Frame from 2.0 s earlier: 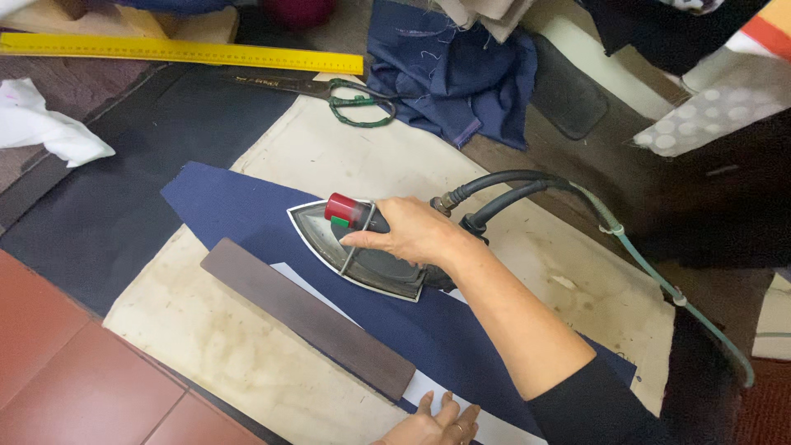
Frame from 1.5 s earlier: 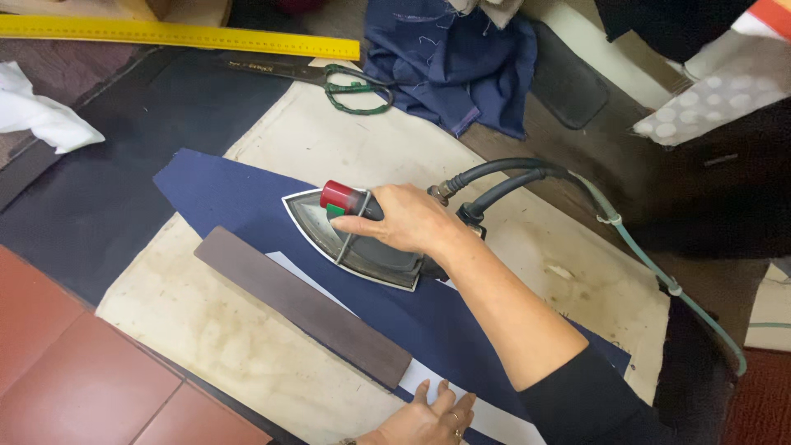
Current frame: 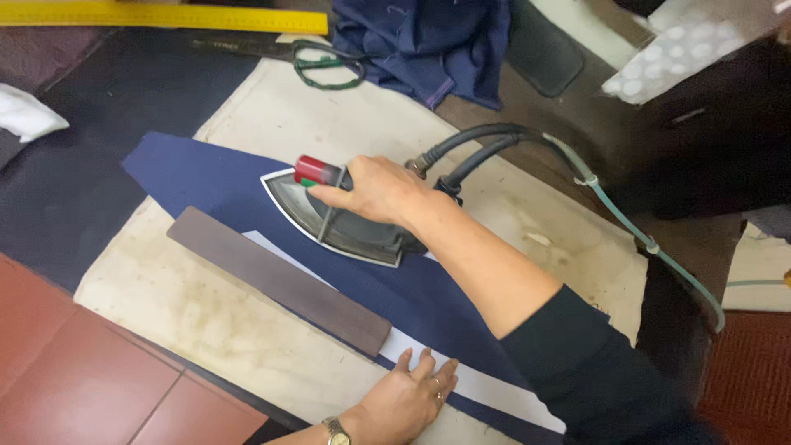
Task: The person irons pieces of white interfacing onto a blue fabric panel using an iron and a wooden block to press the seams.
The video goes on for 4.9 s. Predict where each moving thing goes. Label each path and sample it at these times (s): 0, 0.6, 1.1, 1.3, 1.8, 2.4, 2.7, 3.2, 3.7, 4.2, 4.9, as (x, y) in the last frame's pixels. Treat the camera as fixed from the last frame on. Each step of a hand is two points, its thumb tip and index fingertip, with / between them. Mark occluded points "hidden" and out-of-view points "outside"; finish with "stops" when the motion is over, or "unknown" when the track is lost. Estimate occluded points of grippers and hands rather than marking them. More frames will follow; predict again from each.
steam iron with red knob: (342, 213) (486, 271) (580, 395) (566, 425) outside (569, 430) (559, 427) stops
long wooden pressing block: (281, 281) (281, 281) (281, 281) (281, 281) (281, 281) (281, 281) (281, 281) (279, 272) (339, 207) (338, 205) (343, 192)
left hand: (431, 400)/(455, 377) (429, 399)/(452, 378) (417, 400)/(451, 375) (416, 397)/(451, 373) (414, 398)/(447, 374) (410, 388)/(439, 366) (412, 396)/(439, 372) (272, 288)/(309, 258) (338, 231)/(359, 194) (340, 234)/(364, 186) (353, 221)/(368, 181)
right hand: (313, 194)/(366, 202) (471, 257)/(513, 265) (592, 412)/(606, 390) outside/(595, 425) outside outside/(603, 431) outside outside outside outside outside

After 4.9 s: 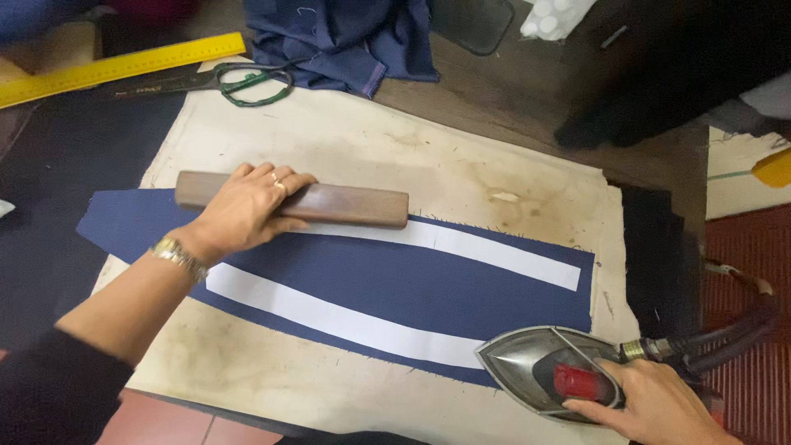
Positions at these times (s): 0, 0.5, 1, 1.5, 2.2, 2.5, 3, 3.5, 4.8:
steam iron with red knob: (562, 373) (562, 375) (562, 374) (564, 371) (556, 370) (553, 368) (561, 376) (523, 377) (489, 391)
long wooden pressing block: (292, 200) (285, 218) (283, 189) (282, 205) stops
left hand: (308, 226)/(313, 184) (305, 244)/(309, 188) (306, 215)/(312, 174) (333, 300)/(368, 281) (280, 292)/(254, 269) (246, 286)/(206, 267) (242, 285)/(202, 269) (229, 280)/(205, 265) (228, 278)/(212, 269)
right hand: (567, 403)/(598, 391) (572, 411)/(586, 375) (569, 413)/(599, 388) (567, 408)/(600, 394) (558, 401)/(597, 384) (556, 401)/(591, 366) (561, 405)/(571, 361) (519, 400)/(567, 396) (485, 398)/(542, 408)

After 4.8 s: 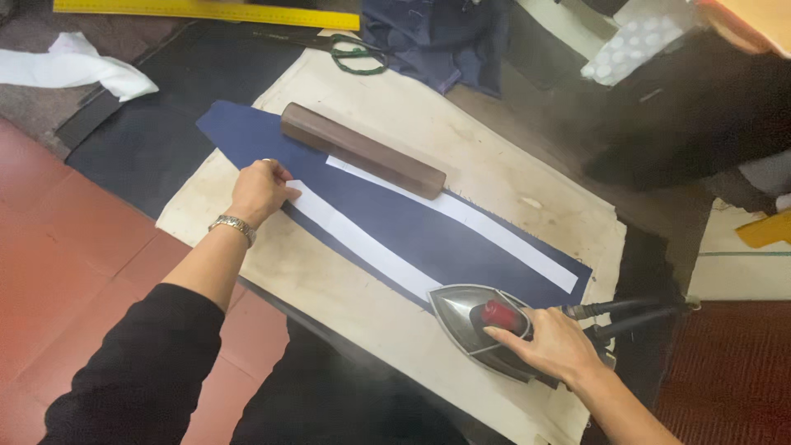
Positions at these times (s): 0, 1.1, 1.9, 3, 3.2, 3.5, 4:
steam iron with red knob: (492, 326) (473, 319) (464, 314) (443, 302) (441, 300) (435, 296) (425, 290)
right hand: (488, 329)/(531, 349) (468, 320)/(485, 327) (460, 314)/(488, 331) (439, 302)/(465, 315) (436, 299)/(466, 317) (431, 295)/(460, 314) (422, 289)/(448, 307)

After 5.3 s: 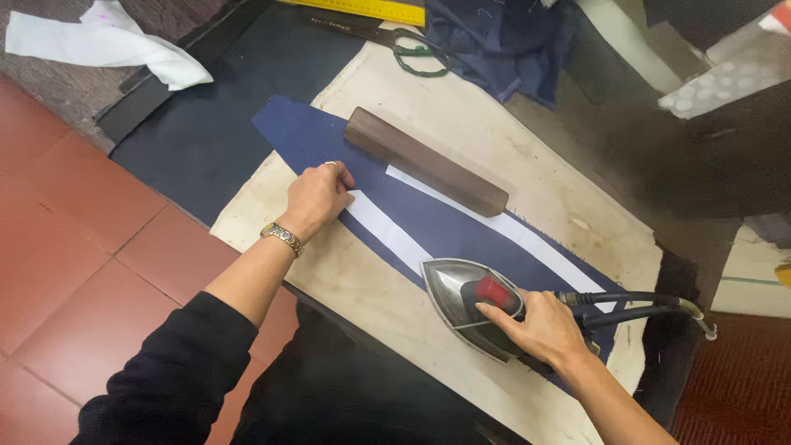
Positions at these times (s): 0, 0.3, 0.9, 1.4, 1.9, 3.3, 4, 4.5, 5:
steam iron with red knob: (484, 305) (482, 304) (479, 302) (469, 295) (458, 287) (434, 268) (440, 273) stops
left hand: (342, 200)/(348, 190) (345, 200)/(349, 190) (346, 201)/(348, 190) (346, 200)/(349, 190) (342, 198)/(349, 188) (284, 159)/(280, 156) (287, 160)/(282, 158) (287, 155)/(276, 157) (284, 152)/(272, 157)
right hand: (480, 305)/(501, 320) (479, 298)/(510, 324) (478, 298)/(506, 322) (469, 289)/(497, 313) (454, 280)/(486, 306) (432, 258)/(463, 284) (456, 286)/(472, 260) (464, 286)/(467, 266) (450, 278)/(466, 273)

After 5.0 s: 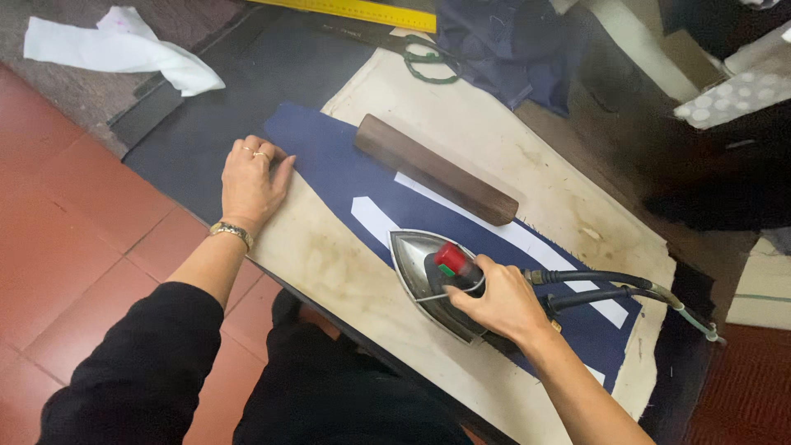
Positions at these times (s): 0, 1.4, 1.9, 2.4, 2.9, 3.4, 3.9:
steam iron with red knob: (446, 281) (430, 268) (426, 263) (421, 259) (416, 257) (413, 254) (409, 250)
left hand: (290, 159)/(279, 164) (225, 144)/(216, 158) stops
right hand: (455, 290)/(471, 284) (431, 265)/(459, 276) (420, 263)/(456, 264) (413, 255)/(451, 256) (411, 253)/(448, 254) (408, 251)/(445, 250) (403, 247)/(442, 243)

